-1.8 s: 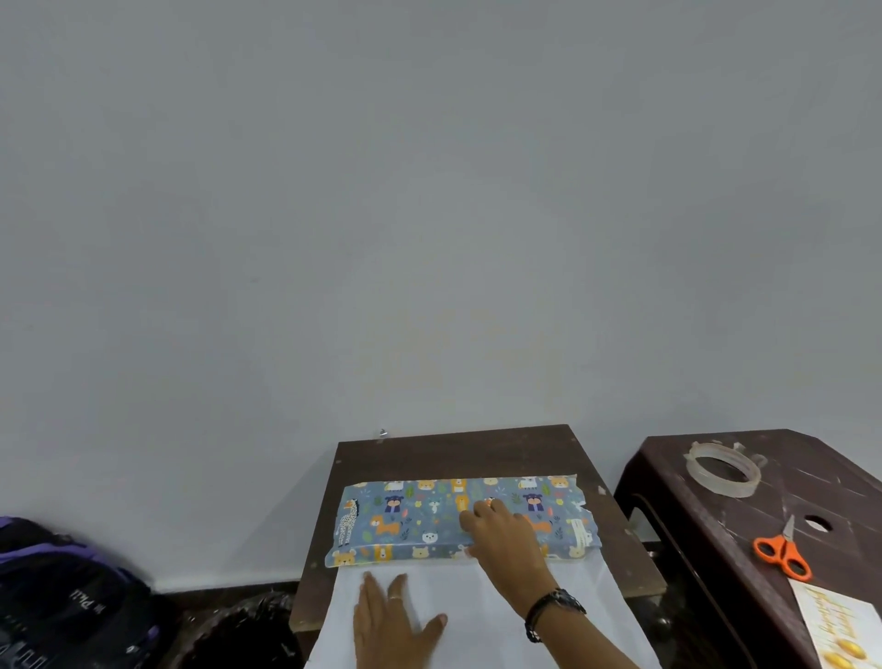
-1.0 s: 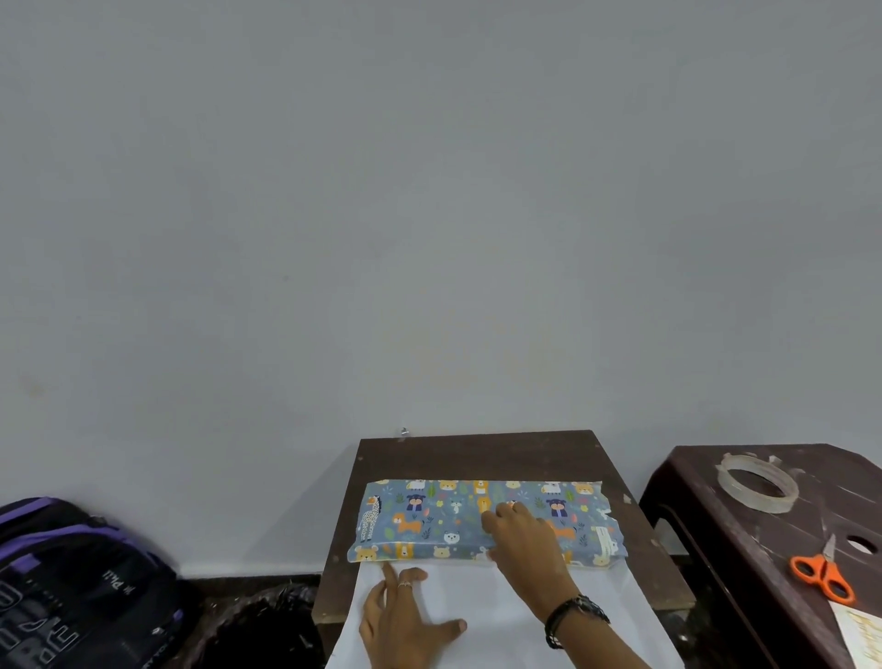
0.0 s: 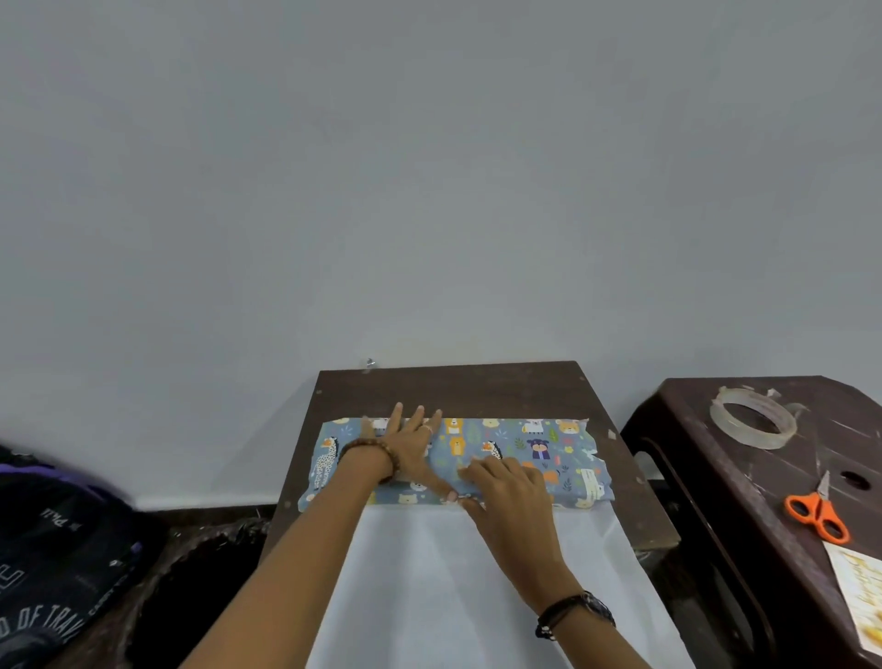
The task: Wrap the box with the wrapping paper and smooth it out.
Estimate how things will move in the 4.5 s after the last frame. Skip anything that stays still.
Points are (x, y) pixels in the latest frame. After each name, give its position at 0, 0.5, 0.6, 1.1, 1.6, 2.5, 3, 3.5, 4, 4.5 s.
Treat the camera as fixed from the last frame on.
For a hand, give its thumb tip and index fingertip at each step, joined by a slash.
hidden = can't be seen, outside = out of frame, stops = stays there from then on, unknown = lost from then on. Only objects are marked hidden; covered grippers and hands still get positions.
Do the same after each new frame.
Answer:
box in blue animal-print wrapping paper: (459, 462) (456, 462) (455, 461) (454, 462) (455, 465) (456, 464) (452, 465) (409, 476) stops
roll of clear tape: (754, 417) (754, 417) (754, 417) (754, 417) (754, 417) (754, 417) (754, 417) (754, 417) (763, 419) (714, 412)
left hand: (452, 489)/(438, 404) (435, 508)/(438, 423) (433, 506)/(436, 423) (438, 510)/(439, 417) (322, 518)/(291, 462) (465, 508)/(450, 421) (459, 511)/(445, 423) (420, 522)/(407, 431) stops
right hand: (456, 528)/(459, 497) (438, 423)/(439, 408) (415, 433)/(425, 412) (462, 429)/(471, 412) (458, 446)/(465, 409) (524, 463)/(533, 448) (539, 470)/(578, 448) (519, 471)/(546, 454) (715, 422)/(746, 402) (694, 426)/(714, 416)

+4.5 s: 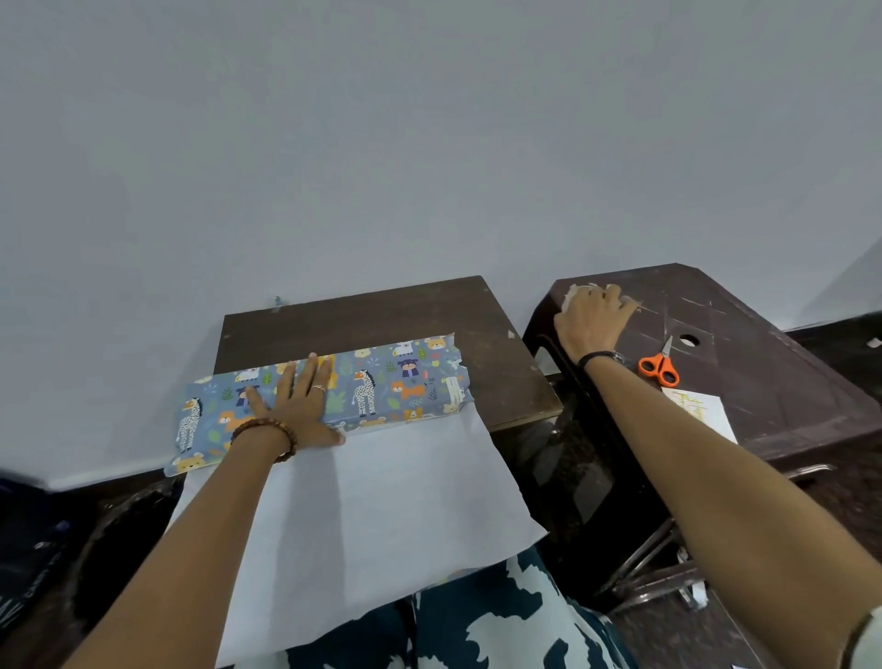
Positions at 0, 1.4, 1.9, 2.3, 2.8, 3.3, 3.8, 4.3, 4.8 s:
roll of clear tape: (590, 302) (493, 346) stops
orange-handled scissors: (661, 364) (626, 364) (547, 382) (481, 397) (488, 398) stops
small piece of clear tape: hidden hidden hidden hidden hidden hidden (404, 370) (335, 432) (339, 431)
right hand: (573, 315)/(589, 304) (610, 368)/(607, 369) (514, 380)/(507, 383) (492, 381)/(485, 385) (487, 358)/(483, 343) (484, 367)/(475, 353) (414, 362)/(408, 361) (343, 427)/(339, 406) (345, 427)/(343, 413)

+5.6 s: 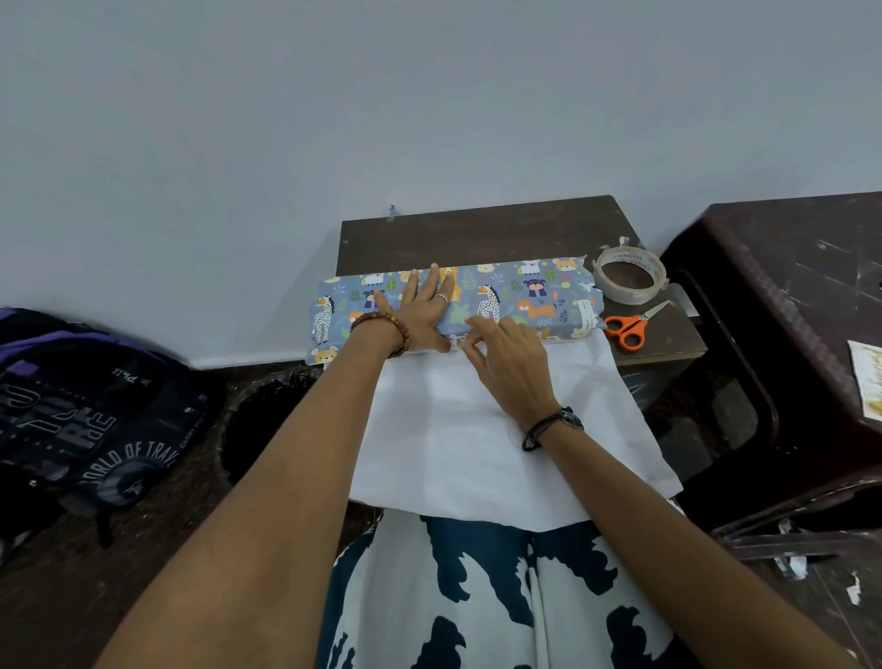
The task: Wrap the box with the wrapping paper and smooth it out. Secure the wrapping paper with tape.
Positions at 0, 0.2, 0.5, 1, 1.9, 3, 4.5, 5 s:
box in blue animal-print wrapping paper: (456, 306) (456, 305) (456, 305) (457, 306) (460, 314) (468, 293) (450, 322) (463, 272)
left hand: (451, 345)/(447, 274) (451, 344)/(448, 273) (469, 347)/(447, 273) (466, 344)/(445, 272) (507, 538)/(486, 409) (457, 197)/(448, 191) (420, 290)/(435, 289) (442, 207)/(438, 244)
right hand: (467, 339)/(477, 317) (463, 334)/(489, 301) (460, 341)/(491, 292) (469, 327)/(493, 293) (498, 313)/(493, 282) (499, 247)/(541, 234) (442, 289)/(467, 259) (429, 284)/(489, 266)

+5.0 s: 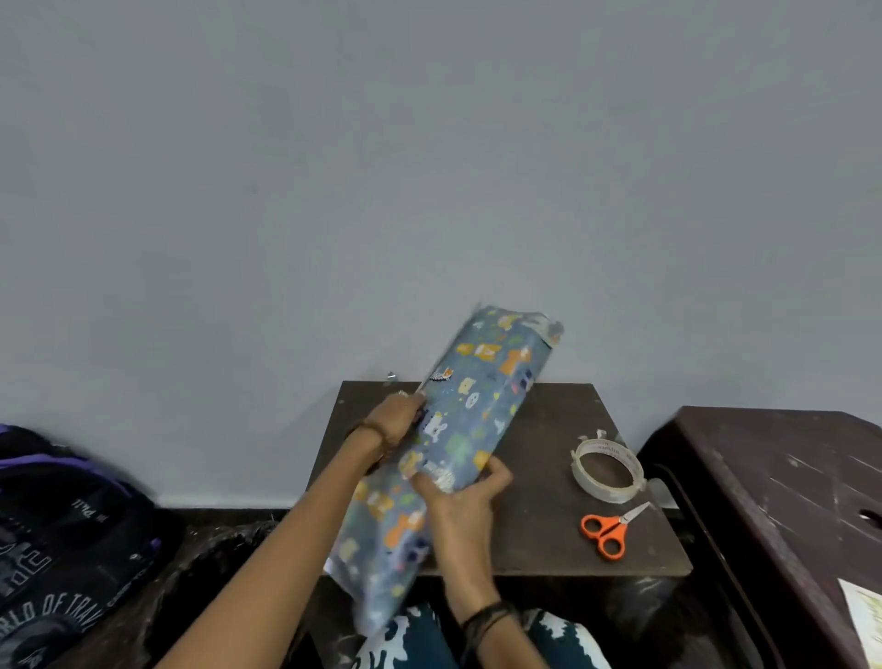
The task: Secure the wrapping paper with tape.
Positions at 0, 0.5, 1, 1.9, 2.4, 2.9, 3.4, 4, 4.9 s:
box in blue animal-print wrapping paper: (441, 455) (434, 484) (437, 498) (435, 504) (433, 505) stops
left hand: (429, 390)/(422, 424) (448, 432)/(437, 445) (432, 466)/(447, 445) (454, 475)/(443, 436) (371, 488)/(347, 448) (320, 481)/(315, 460) (302, 485)/(326, 465) (282, 485)/(293, 454) (459, 500)/(432, 479)
right hand: (405, 468)/(466, 453) (419, 507)/(395, 547) (478, 494)/(481, 471) (464, 459)/(459, 447) (468, 457)/(460, 450) (467, 454)/(460, 449) (470, 455)/(463, 450) (462, 457)/(463, 448) (435, 443)/(432, 444)

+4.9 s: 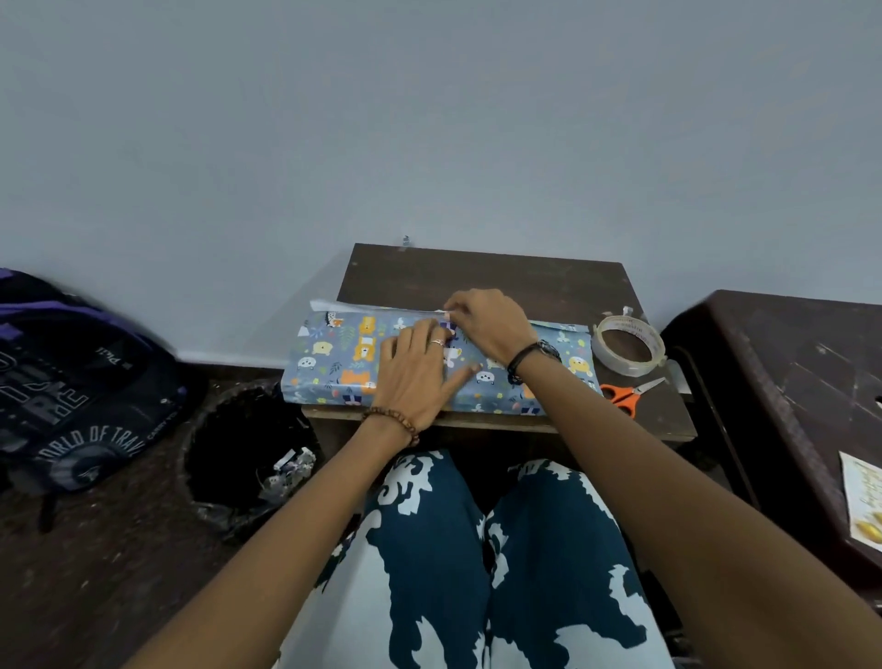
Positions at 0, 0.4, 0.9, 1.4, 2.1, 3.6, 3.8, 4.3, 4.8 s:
box in blue animal-print wrapping paper: (445, 361) (447, 357) (455, 359) (455, 369) (455, 374) (458, 376) (457, 375) (458, 373) (447, 356)
left hand: (479, 360)/(449, 342) (487, 411)/(468, 316) (488, 407)/(486, 318) (491, 414)/(474, 319) (499, 402)/(456, 352) (393, 320)/(407, 298) (407, 329)/(408, 309) (411, 309)/(404, 310) (388, 300)/(399, 292)
right hand: (454, 308)/(450, 310) (474, 290)/(463, 289) (484, 296)/(472, 292) (479, 311)/(471, 313) (464, 335)/(469, 344) (462, 340)/(472, 318) (457, 345)/(463, 326) (417, 413)/(425, 345) (422, 392)/(428, 319)

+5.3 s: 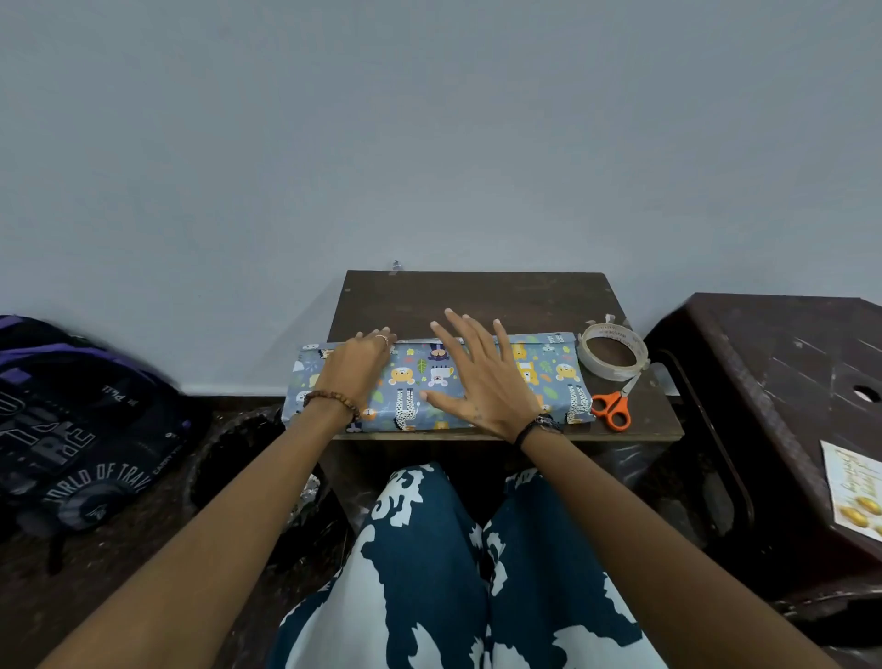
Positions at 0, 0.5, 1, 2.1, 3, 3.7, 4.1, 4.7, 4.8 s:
small piece of clear tape: hidden hidden hidden hidden hidden hidden (594, 347) (449, 345) (449, 345)
left hand: (377, 346)/(390, 324) (392, 363)/(398, 337) (390, 365)/(355, 334) (448, 355)/(444, 319) (448, 356)/(441, 323) (449, 356)/(441, 324) (447, 359)/(436, 328) (433, 364)/(429, 337) (435, 369)/(431, 342)
right hand: (421, 388)/(436, 323) (429, 380)/(438, 333) (430, 380)/(438, 335) (452, 366)/(449, 344) (602, 383)/(619, 356) (618, 378)/(621, 389) (593, 347)/(599, 351) (453, 341)/(454, 322) (451, 342)/(457, 315)

